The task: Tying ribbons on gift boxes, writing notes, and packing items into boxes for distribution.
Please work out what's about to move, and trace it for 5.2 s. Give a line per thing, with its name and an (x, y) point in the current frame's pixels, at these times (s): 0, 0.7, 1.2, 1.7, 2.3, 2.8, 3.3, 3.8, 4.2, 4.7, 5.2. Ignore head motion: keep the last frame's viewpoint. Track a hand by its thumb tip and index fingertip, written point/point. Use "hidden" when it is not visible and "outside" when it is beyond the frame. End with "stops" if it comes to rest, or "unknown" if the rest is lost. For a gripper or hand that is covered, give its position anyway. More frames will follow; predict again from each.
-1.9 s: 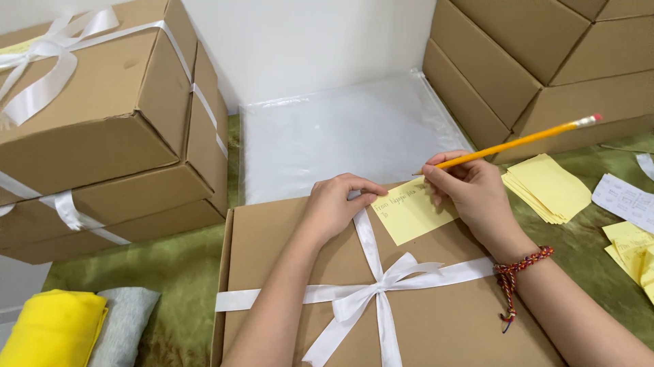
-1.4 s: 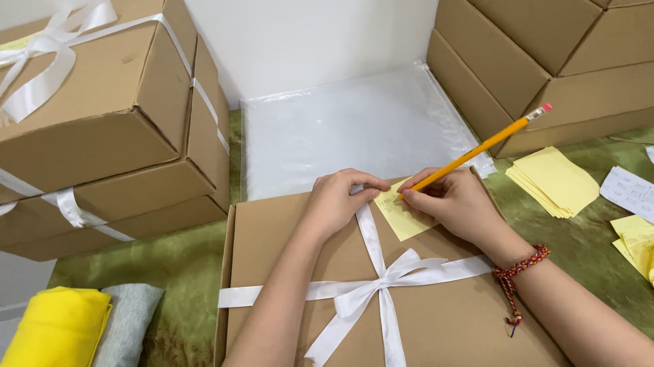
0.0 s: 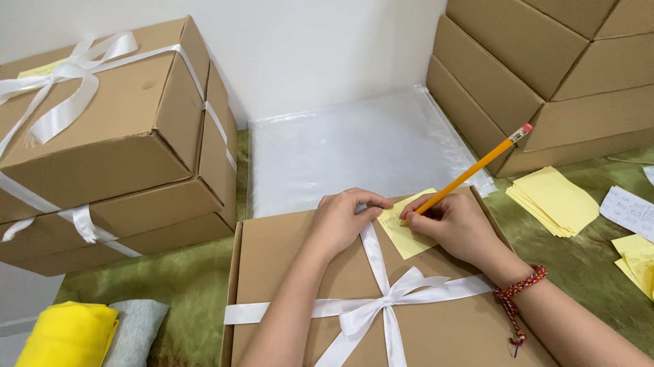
yellow pencil: (466, 175) (473, 180) (471, 181) (469, 176) (472, 176) (473, 172) (478, 176) (483, 172) (484, 168) (489, 166) (491, 165)
right hand: (409, 220)/(402, 216) (408, 216)/(399, 211) (409, 219)/(401, 216) (411, 221)/(405, 217) (412, 216)/(407, 214) (413, 214)/(408, 212) (413, 212)/(406, 210) (419, 211)/(413, 208) (422, 210)/(416, 207) (426, 209)/(421, 206) (426, 208)/(423, 206)

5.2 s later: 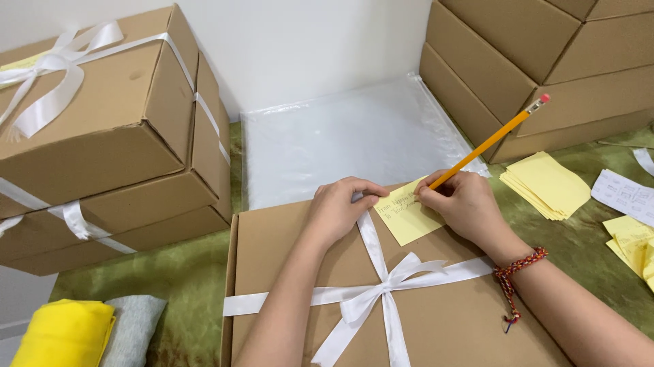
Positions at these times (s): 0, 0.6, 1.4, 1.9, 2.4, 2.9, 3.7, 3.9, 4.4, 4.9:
yellow pencil: (482, 148) (489, 147) (493, 144) (495, 141) (555, 134) (615, 203) (614, 237) (614, 247) stops
yellow handwritten note: (410, 212) (412, 211) (414, 212) (414, 212) (422, 210) (422, 203) (309, 205) (307, 242) (349, 250) (358, 247)
left hand: (375, 202)/(386, 194) (375, 201)/(386, 194) (375, 201)/(386, 194) (374, 201)/(386, 194) (378, 203)/(384, 192) (375, 194)/(383, 189) (267, 204)/(268, 193) (260, 233)/(262, 223) (308, 253)/(313, 236) (315, 243)/(326, 236)
right hand: (420, 194)/(418, 192) (425, 191)/(421, 188) (428, 188)/(424, 184) (433, 189)/(427, 186) (463, 154)/(453, 158) (583, 221)/(583, 251) (503, 157)/(517, 196) (445, 164)/(456, 197) (396, 196)/(392, 194) (387, 210)/(384, 201)

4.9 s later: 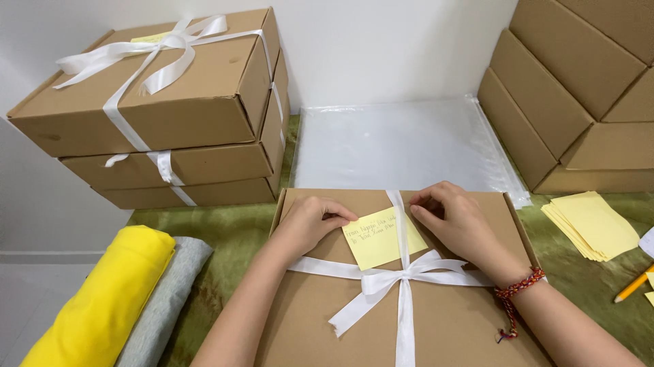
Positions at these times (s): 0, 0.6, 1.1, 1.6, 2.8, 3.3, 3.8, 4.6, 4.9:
yellow handwritten note: (382, 236) (381, 239) outside outside outside outside outside outside hidden
cardboard gift box with white ribbon: (406, 279) (406, 279) (406, 279) (410, 300) (297, 89) (106, 34) (85, 22) (208, 24) (208, 24)
left hand: (345, 226)/(355, 222) (345, 229)/(354, 225) (325, 235)/(329, 224) (279, 273)/(277, 253) outside (164, 124)/(99, 89) (168, 119)/(114, 83) (417, 204)/(401, 180) (413, 211)/(404, 189)
right hand: (416, 212)/(414, 204) (420, 227)/(398, 216) (451, 210)/(426, 178) (538, 270)/(550, 328) outside/(457, 24) outside outside (499, 206)/(499, 194) (515, 215)/(520, 203)

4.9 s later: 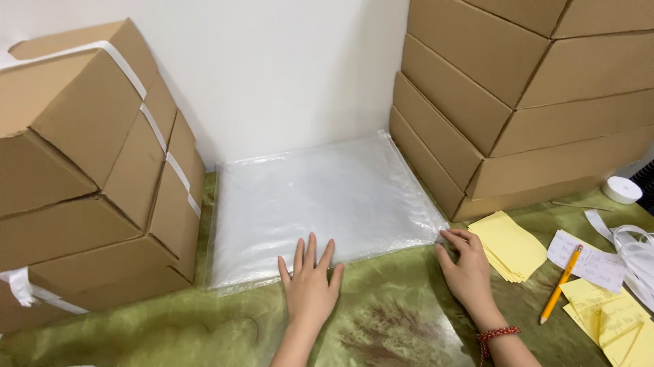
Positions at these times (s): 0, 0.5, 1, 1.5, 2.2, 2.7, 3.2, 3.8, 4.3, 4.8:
clear plastic zip bag: (319, 209) (323, 213) (311, 221) (320, 247) (332, 239) (317, 246) (322, 252) (321, 251) (322, 241) (327, 243)
left hand: (342, 265)/(331, 242) (340, 266)/(336, 248) (330, 270)/(343, 254) (312, 292)/(327, 301) (257, 257)/(281, 231) (435, 262)/(434, 252) (428, 270)/(428, 262) (410, 285)/(406, 285) (253, 363)/outside (334, 332)/(326, 308)
right hand: (439, 248)/(441, 233) (445, 231)/(441, 241) (422, 234)/(413, 252) (431, 236)/(426, 245) (391, 280)/(387, 283) (384, 289)/(385, 286) (439, 250)/(438, 275) (439, 255)/(458, 272) (440, 249)/(460, 270) (447, 252)/(460, 275)

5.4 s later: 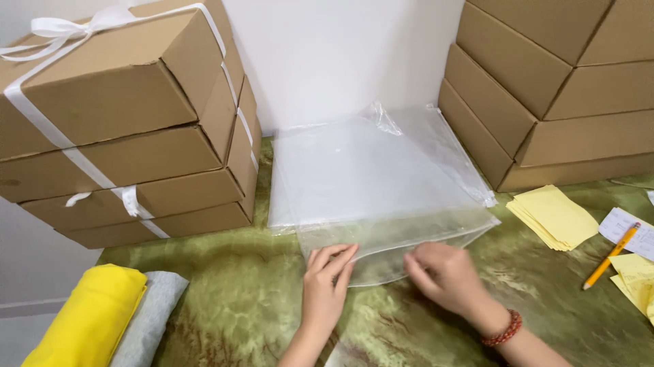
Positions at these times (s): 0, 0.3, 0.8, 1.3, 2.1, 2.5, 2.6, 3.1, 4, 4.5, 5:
clear plastic zip bag: (373, 194) (374, 191) (370, 188) (366, 208) (385, 217) (385, 217) (385, 217) (371, 204) (374, 210) (381, 200) (381, 209)
rolled yellow cloth: (87, 318) (87, 318) (87, 318) outside (153, 348) (353, 254) (384, 259) (467, 273) (418, 294) (377, 189) (377, 192)
left hand: (352, 262)/(358, 243) (344, 259)/(355, 237) (334, 256)/(336, 228) (137, 306)/(103, 275) (158, 340)/(169, 259) (363, 250)/(333, 204) (389, 261)/(360, 211) (371, 298)/(371, 262) (338, 280)/(366, 237) (337, 279)/(373, 244) (332, 263)/(308, 240)
right hand: (409, 256)/(413, 265) (345, 227)/(344, 192) (350, 244)/(341, 207) (358, 279)/(343, 248) (329, 241)/(293, 252) (431, 212)/(365, 219) (422, 225)/(383, 228) (477, 244)/(458, 243) (421, 256)/(406, 261) (380, 178)/(401, 190) (399, 209)/(377, 183)

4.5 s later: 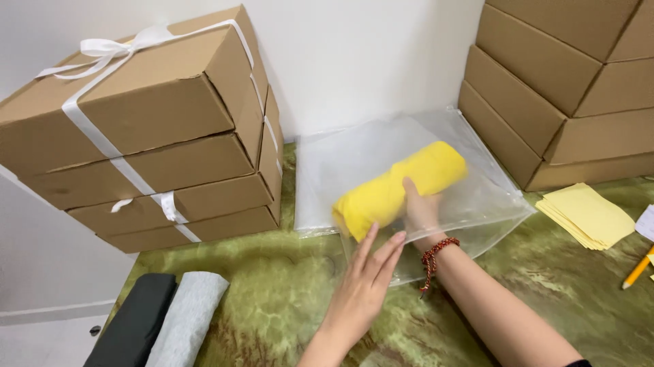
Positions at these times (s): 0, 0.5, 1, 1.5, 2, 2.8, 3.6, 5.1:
clear plastic zip bag: (409, 199) (408, 208) (408, 202) (380, 197) (385, 202) (393, 211) (392, 195) (399, 202)
rolled yellow cloth: (401, 190) (400, 193) (391, 186) (349, 143) (348, 136) (355, 138) stops
left hand: (367, 277)/(404, 241) (361, 262)/(336, 240) (375, 264)/(349, 230) (362, 261)/(338, 233) unknown
right hand: (404, 178)/(424, 191) (423, 209)/(401, 183) (400, 207)/(379, 181) (353, 152)/(342, 137) (349, 163)/(354, 134) (447, 289)/(431, 281) (372, 181)/(361, 166) (399, 234)/(393, 208)

